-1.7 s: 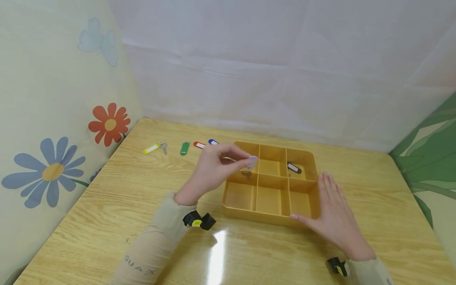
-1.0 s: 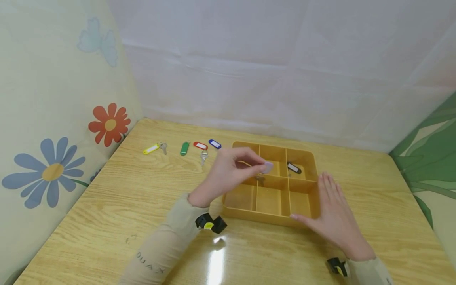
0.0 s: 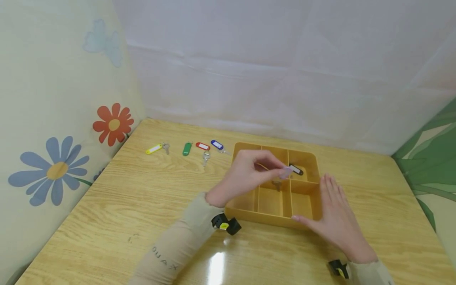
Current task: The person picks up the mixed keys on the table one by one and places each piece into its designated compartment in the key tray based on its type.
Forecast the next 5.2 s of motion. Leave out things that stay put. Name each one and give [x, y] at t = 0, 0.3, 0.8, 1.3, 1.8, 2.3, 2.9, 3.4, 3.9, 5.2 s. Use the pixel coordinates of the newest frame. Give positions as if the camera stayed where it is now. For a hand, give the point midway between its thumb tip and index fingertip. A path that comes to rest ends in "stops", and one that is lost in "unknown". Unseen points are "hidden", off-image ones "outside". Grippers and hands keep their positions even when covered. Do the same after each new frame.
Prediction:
key with lilac tag: [282, 177] [287, 179] [295, 179] [304, 177] [307, 178] [308, 185] [298, 201] stops
left hand: [278, 172] [283, 174] [289, 174] [298, 172] [300, 172] [301, 178] [303, 181] [300, 176] [294, 171] [261, 154]

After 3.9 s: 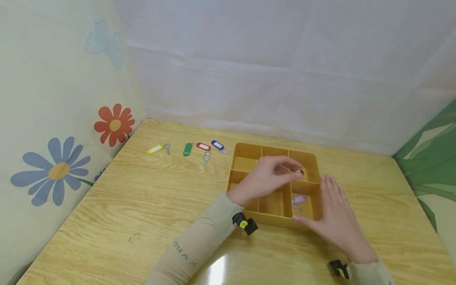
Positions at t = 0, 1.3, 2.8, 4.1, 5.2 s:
left hand: [294, 171] [261, 154] [224, 148] [203, 145] [163, 136]

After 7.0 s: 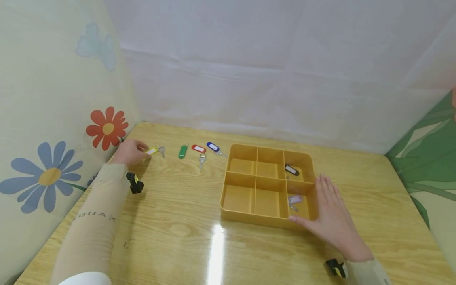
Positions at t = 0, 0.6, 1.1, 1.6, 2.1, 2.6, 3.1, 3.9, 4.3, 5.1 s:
key with yellow tag: [155, 150] [156, 151] [157, 150] [156, 151] [155, 150] [156, 150] [156, 150] [159, 151] [161, 150] [168, 143]
left hand: [141, 152] [143, 154] [144, 154] [143, 151] [140, 146] [142, 142] [145, 141] [146, 141] [147, 139] [157, 133]

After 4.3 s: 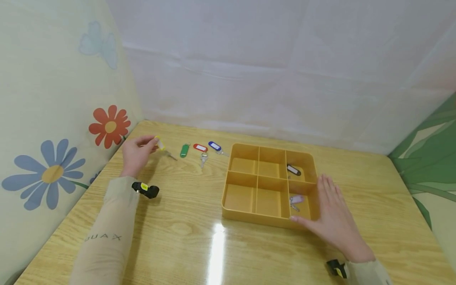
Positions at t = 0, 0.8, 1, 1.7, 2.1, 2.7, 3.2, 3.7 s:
key with yellow tag: [163, 149] [170, 141] [173, 140] [188, 135] [197, 136] [204, 136] [211, 137] [219, 138]
left hand: [149, 137] [159, 132] [162, 129] [177, 125] [185, 125] [191, 125] [199, 126] [207, 128]

